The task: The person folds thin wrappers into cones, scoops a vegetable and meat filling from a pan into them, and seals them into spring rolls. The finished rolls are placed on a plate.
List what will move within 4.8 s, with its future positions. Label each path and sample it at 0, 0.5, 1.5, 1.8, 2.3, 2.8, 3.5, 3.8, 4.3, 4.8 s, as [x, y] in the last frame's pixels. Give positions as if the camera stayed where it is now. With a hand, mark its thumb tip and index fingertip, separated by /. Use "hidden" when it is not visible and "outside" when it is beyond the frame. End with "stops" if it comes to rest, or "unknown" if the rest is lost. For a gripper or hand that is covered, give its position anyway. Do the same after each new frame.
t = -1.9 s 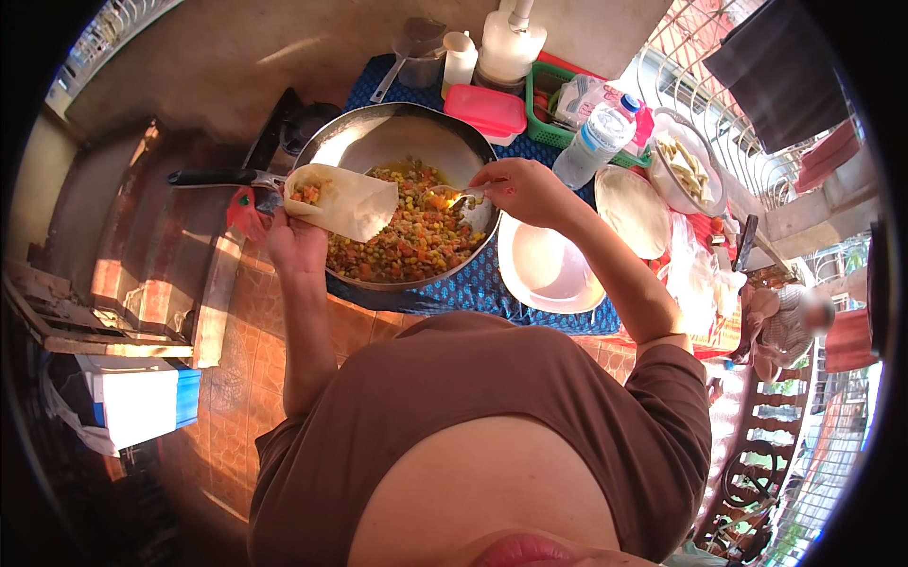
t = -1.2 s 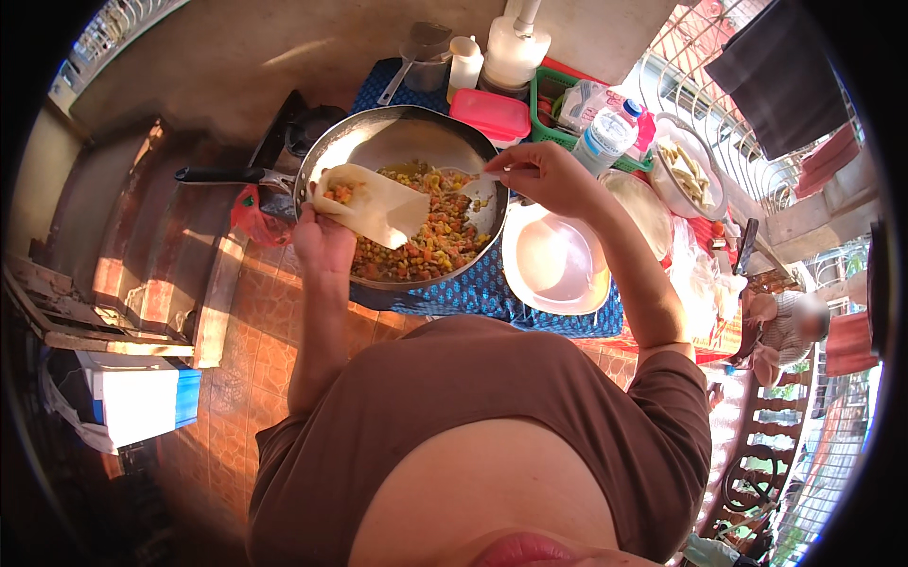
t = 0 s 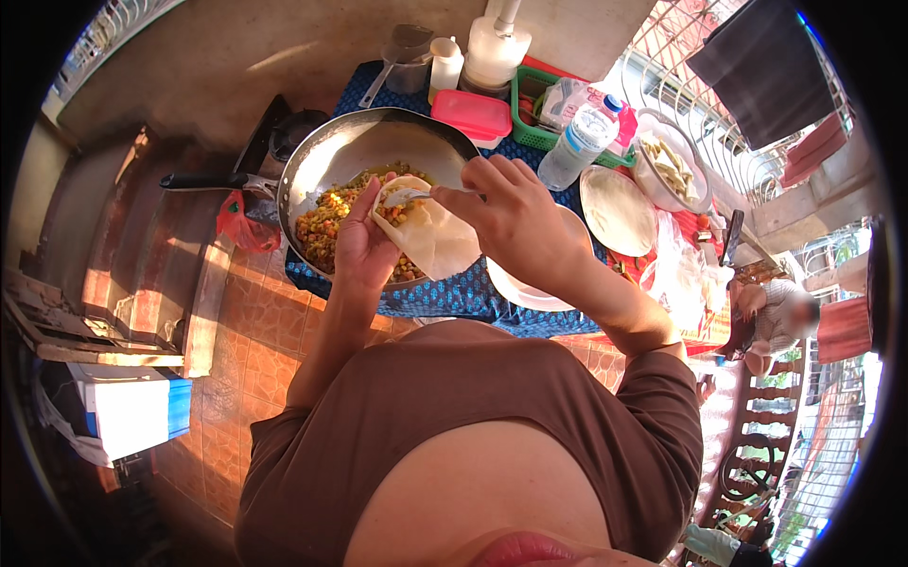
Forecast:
filled triangular pastry wrapper: [427, 230] [432, 233] [400, 224] [374, 220] [385, 218] [586, 274] [559, 271] [555, 273] [564, 268] [564, 266]
metal spoon: [409, 196] [419, 202] [399, 194] [435, 207] [439, 226] [442, 242] [442, 242] [442, 242] hidden hidden
left hand: [366, 183]/[390, 173] [386, 187]/[383, 180] [350, 183]/[347, 181] [325, 184]/[327, 179] [325, 180]/[335, 167] [580, 223]/[582, 214] [558, 254]/[552, 257] [555, 263]/[551, 263] [557, 262]/[555, 259] [552, 267]/[555, 252]
right hand: [475, 216]/[445, 199] [484, 181]/[449, 182] [452, 194]/[420, 184] [483, 207]/[455, 199] [476, 253]/[449, 249] [623, 214]/[588, 222] [570, 242]/[553, 247] [566, 250]/[550, 248] [582, 249]/[563, 246] [579, 249]/[564, 242]

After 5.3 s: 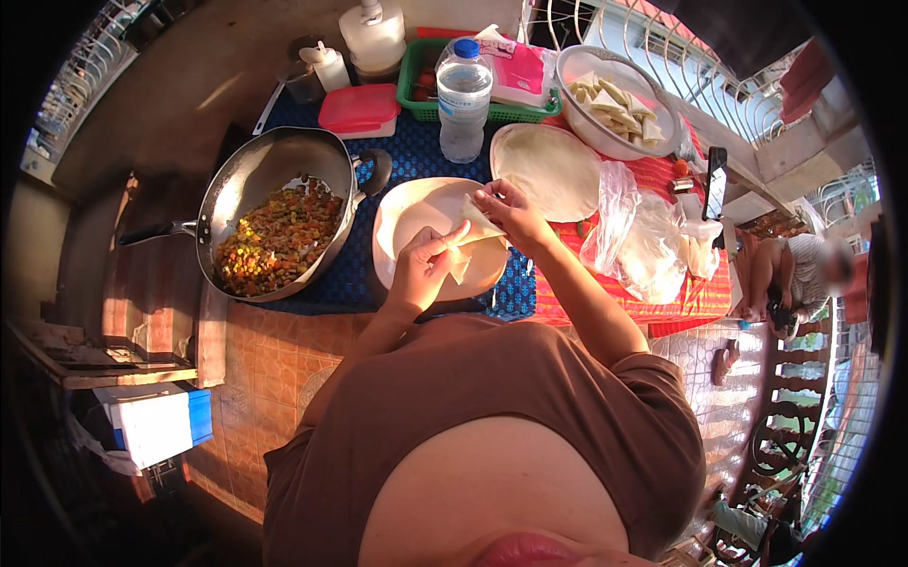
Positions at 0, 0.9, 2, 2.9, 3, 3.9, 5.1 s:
filled triangular pastry wrapper: [472, 231] [445, 218] [457, 217] [434, 210] [435, 212] [447, 220] [460, 209]
left hand: [448, 254]/[465, 228] [440, 236]/[441, 210] [451, 228]/[441, 202] [459, 235]/[448, 204] [460, 235]/[449, 204] [438, 201]/[447, 203] [456, 211]/[442, 203]
right hand: [476, 202]/[476, 197] [451, 216]/[450, 191] [444, 205]/[452, 196] [457, 212]/[450, 197] [456, 212]/[449, 200] [459, 211]/[455, 184] [465, 222]/[447, 205]

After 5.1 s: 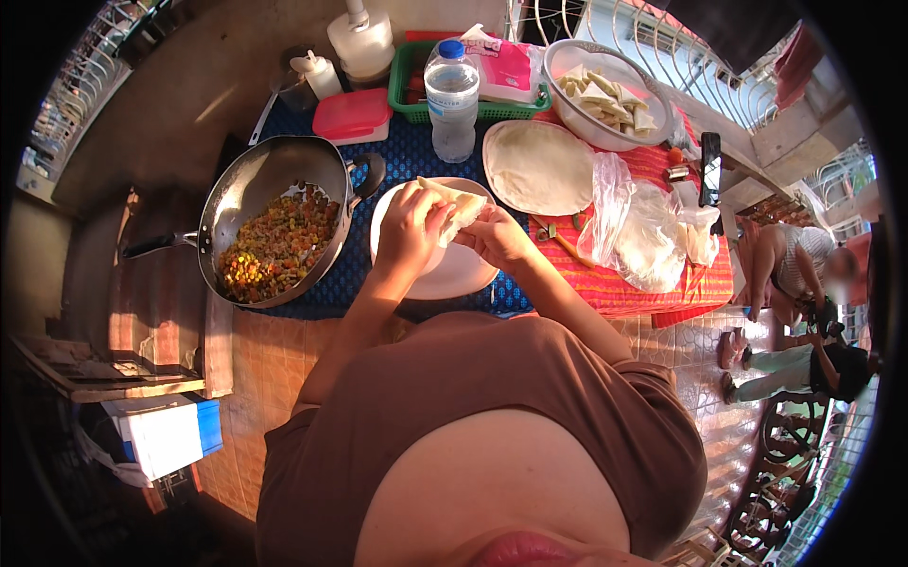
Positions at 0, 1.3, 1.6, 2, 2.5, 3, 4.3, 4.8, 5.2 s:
left hand: [451, 210]/[437, 202] [435, 211]/[438, 204] [439, 213]/[437, 204] [438, 210]/[431, 209] [452, 223]/[445, 218] [415, 186]/[438, 197] [450, 208]/[454, 194] [440, 208]/[431, 193] [434, 192]/[439, 198]
right hand: [460, 220]/[443, 204] [454, 205]/[444, 186] [445, 204]/[442, 187] [453, 200]/[441, 177] [458, 205]/[447, 180] [441, 215]/[433, 174] [448, 200]/[443, 174] [455, 196]/[456, 181] [446, 215]/[435, 186]

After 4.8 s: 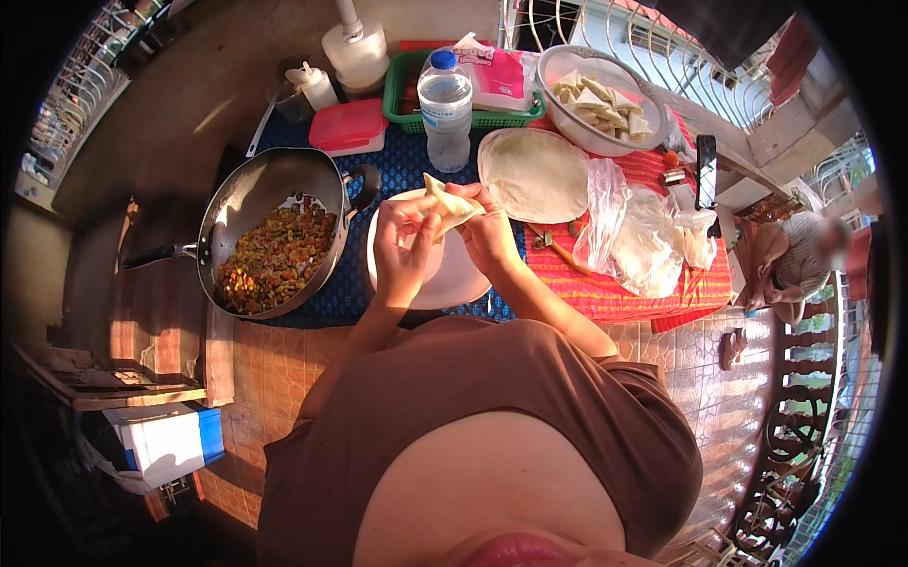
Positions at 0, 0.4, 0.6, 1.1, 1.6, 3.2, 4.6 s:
filled triangular pastry wrapper: [450, 207] [438, 219] [443, 218] [434, 216] [445, 225] [445, 216] [460, 226]
left hand: [436, 218]/[427, 203] [430, 203]/[435, 208] [435, 204]/[441, 196] [440, 205]/[439, 208] [444, 210]/[446, 220] [430, 226]/[425, 201] [444, 231]/[437, 213]
right hand: [451, 206]/[452, 190] [442, 225]/[431, 197] [449, 225]/[439, 194] [458, 224]/[459, 207] [467, 228]/[464, 207] [461, 237]/[468, 214] [484, 234]/[485, 203]

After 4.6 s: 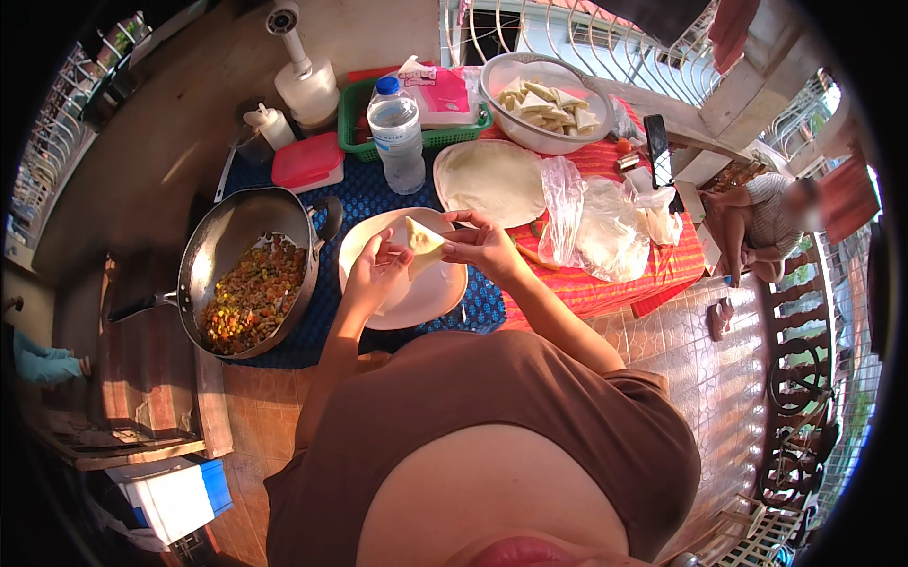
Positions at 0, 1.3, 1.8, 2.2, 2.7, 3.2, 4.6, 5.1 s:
filled triangular pastry wrapper: [423, 244] [555, 114] [557, 116] [557, 116] hidden hidden hidden hidden
thin round pastry wrapper: [491, 181] [491, 181] [491, 181] [489, 180] [463, 200] [406, 266] [398, 253] [400, 251]
left hand: [408, 251]/[400, 235] [360, 294]/[353, 275] [376, 290]/[373, 269] [380, 291]/[373, 268] [422, 256]/[396, 214] [387, 294]/[354, 255] [377, 279]/[365, 252] [380, 269]/[371, 245]
right hand: [447, 248]/[444, 218] [553, 129]/[546, 120] [519, 219]/[519, 214] [514, 170]/[516, 167] [485, 133]/[472, 132] [426, 235]/[412, 205] [435, 272]/[446, 270] [438, 272]/[445, 268]

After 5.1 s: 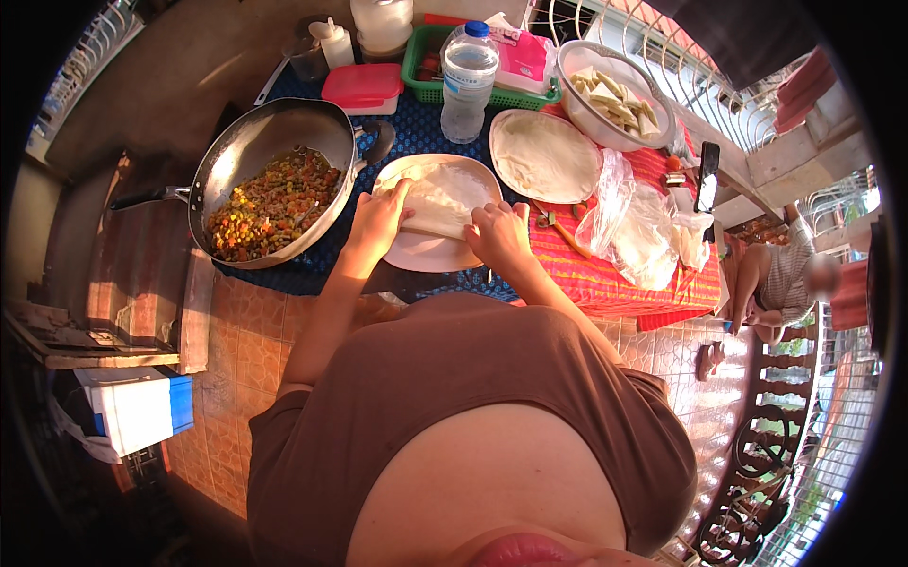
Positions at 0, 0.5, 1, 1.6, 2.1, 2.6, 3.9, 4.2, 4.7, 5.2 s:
thin round pastry wrapper: [438, 197] [440, 194] [432, 196] [431, 201] [423, 208] [422, 211] [425, 212] [428, 216] [435, 214] [440, 222]
left hand: [411, 211]/[409, 184] [412, 213]/[404, 186] [455, 262]/[445, 229] [481, 281]/[466, 231] [472, 275]/[459, 235] [404, 193]/[396, 178] [396, 197]/[395, 181] [403, 198]/[406, 174] [424, 226]/[456, 210] [436, 207]/[449, 195]
right hand: [470, 228]/[478, 226] [464, 245]/[434, 228] [469, 208]/[464, 193] [461, 191]/[452, 163] [457, 225]/[433, 199] [449, 219]/[426, 199] [457, 229]/[434, 218] [462, 234]/[436, 221] [471, 208]/[472, 202] [476, 216]/[477, 209]

